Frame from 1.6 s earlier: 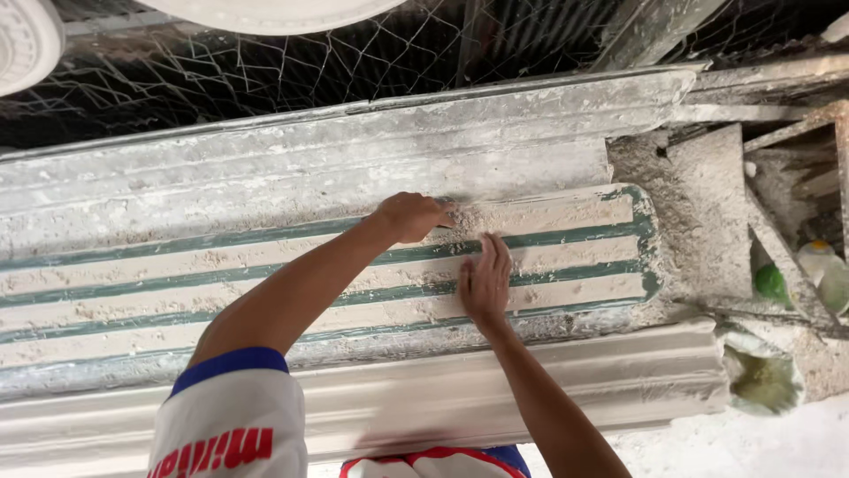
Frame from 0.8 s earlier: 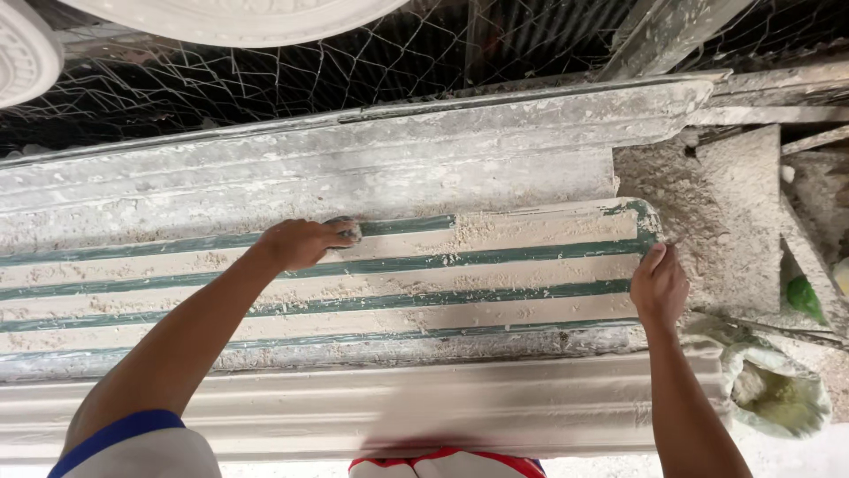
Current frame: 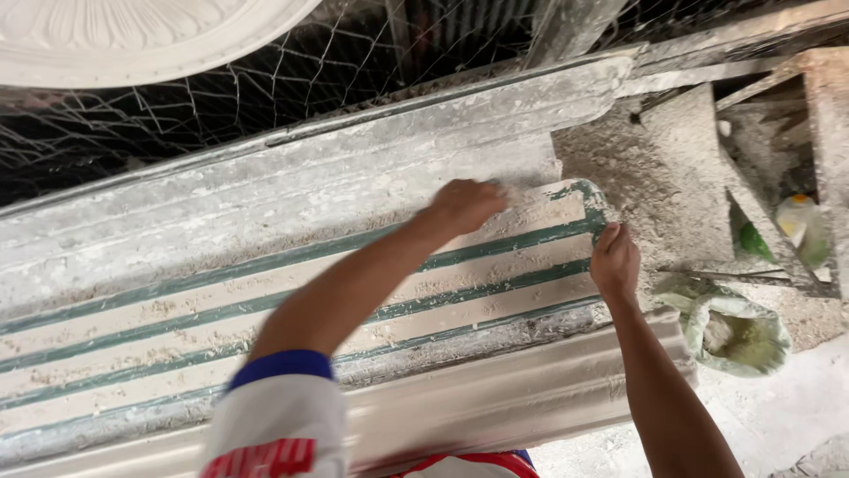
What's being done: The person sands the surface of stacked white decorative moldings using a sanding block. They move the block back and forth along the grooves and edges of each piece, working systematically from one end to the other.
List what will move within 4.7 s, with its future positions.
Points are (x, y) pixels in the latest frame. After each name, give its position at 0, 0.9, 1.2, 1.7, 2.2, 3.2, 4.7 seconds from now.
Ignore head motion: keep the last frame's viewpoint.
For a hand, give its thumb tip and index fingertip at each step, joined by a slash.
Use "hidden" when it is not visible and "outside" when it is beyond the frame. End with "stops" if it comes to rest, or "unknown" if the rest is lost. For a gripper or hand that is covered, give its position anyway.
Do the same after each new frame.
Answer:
metal scraper with purple and yellow handle: (491, 194) (365, 245) (413, 241) (469, 216) (522, 207) (585, 177) (341, 434)
left hand: (486, 211)/(491, 212) (365, 257)/(398, 251) (388, 248)/(422, 250) (464, 234)/(485, 231) (505, 220)/(520, 224) (578, 190)/(596, 193) (333, 413)/(346, 409)
right hand: (613, 221)/(609, 235) (618, 218)/(615, 230) (619, 219)/(615, 230) (620, 219)/(618, 229) (627, 222)/(624, 231) (636, 220)/(629, 235) (501, 234)/(487, 221)

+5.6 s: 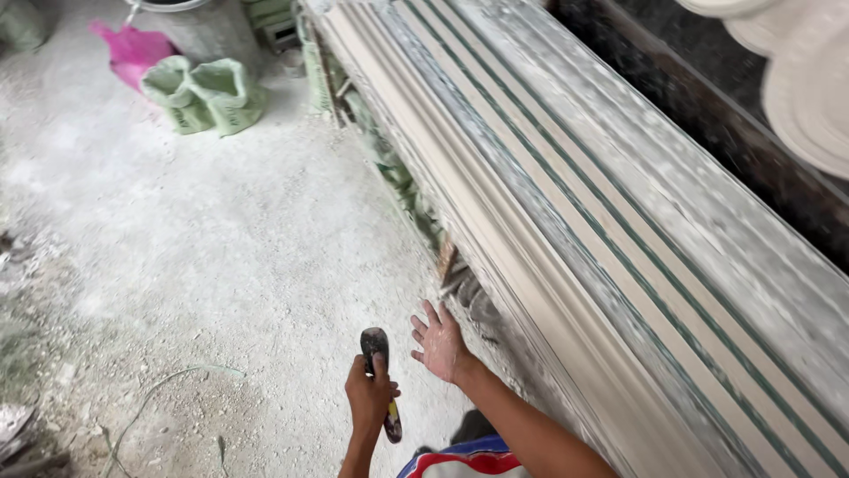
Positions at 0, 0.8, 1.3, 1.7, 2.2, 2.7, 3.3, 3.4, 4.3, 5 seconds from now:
metal scraper with purple and yellow handle: (379, 376) (301, 148) (295, 33) outside outside outside outside outside outside outside
left hand: (386, 354)/(387, 365) (295, 137)/(310, 146) (289, 27)/(304, 37) outside outside outside outside outside outside outside
right hand: (442, 304)/(424, 305) (352, 139)/(355, 156) (289, 31)/(300, 23) outside outside outside outside outside (374, 40)/(397, 51) (380, 27)/(404, 43)

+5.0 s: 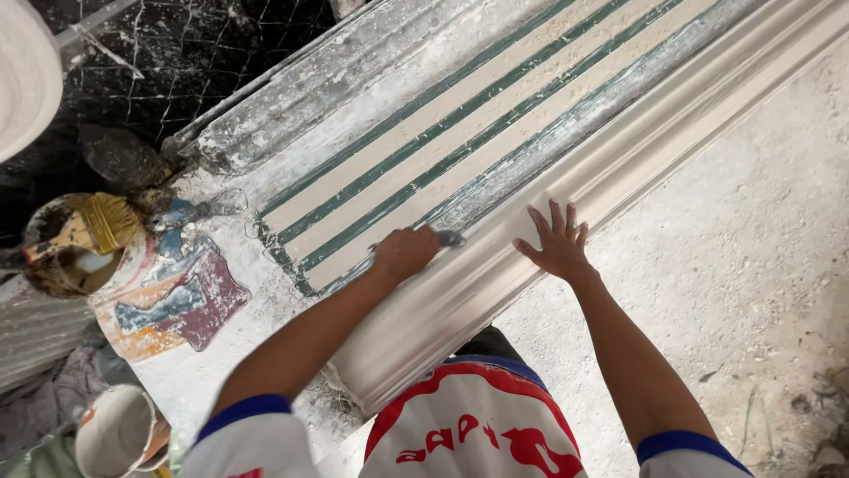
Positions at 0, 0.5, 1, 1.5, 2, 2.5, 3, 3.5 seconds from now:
metal scraper with purple and yellow handle: (434, 240) (493, 199) (549, 159) (563, 147) (615, 110) (704, 55) (772, 2) outside
left hand: (422, 249)/(419, 248) (481, 202)/(476, 202) (537, 165)/(534, 160) (552, 152)/(558, 135) (613, 109)/(613, 100) (691, 58)/(692, 50) (757, 4)/outside outside
right hand: (514, 244)/(531, 207) (512, 246)/(529, 211) (532, 242)/(542, 208) (656, 144)/(694, 113) (648, 148)/(681, 120) (689, 147)/(690, 126) (836, 17)/(845, 4) (847, 17)/outside

